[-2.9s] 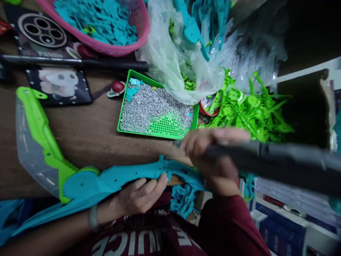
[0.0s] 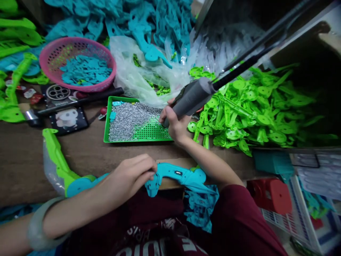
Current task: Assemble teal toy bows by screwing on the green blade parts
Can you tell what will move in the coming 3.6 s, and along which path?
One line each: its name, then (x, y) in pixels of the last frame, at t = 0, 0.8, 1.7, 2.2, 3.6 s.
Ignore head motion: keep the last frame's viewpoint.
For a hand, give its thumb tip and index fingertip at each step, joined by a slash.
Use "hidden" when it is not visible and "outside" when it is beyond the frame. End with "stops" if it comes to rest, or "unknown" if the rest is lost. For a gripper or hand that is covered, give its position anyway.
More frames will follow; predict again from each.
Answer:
teal toy bow with green blades: (100, 181) (142, 181) (140, 178) (122, 179) (84, 205)
gray electric screwdriver: (189, 100) (281, 128) (260, 122) (242, 190) (179, 207)
left hand: (154, 170)/(156, 175) (175, 180)/(182, 175) (176, 179)/(180, 173) (177, 190)/(181, 180) (77, 226)/(85, 219)
right hand: (165, 108)/(167, 103) (223, 124)/(210, 124) (212, 123)/(202, 126) (208, 190)/(211, 168) (112, 226)/(117, 184)

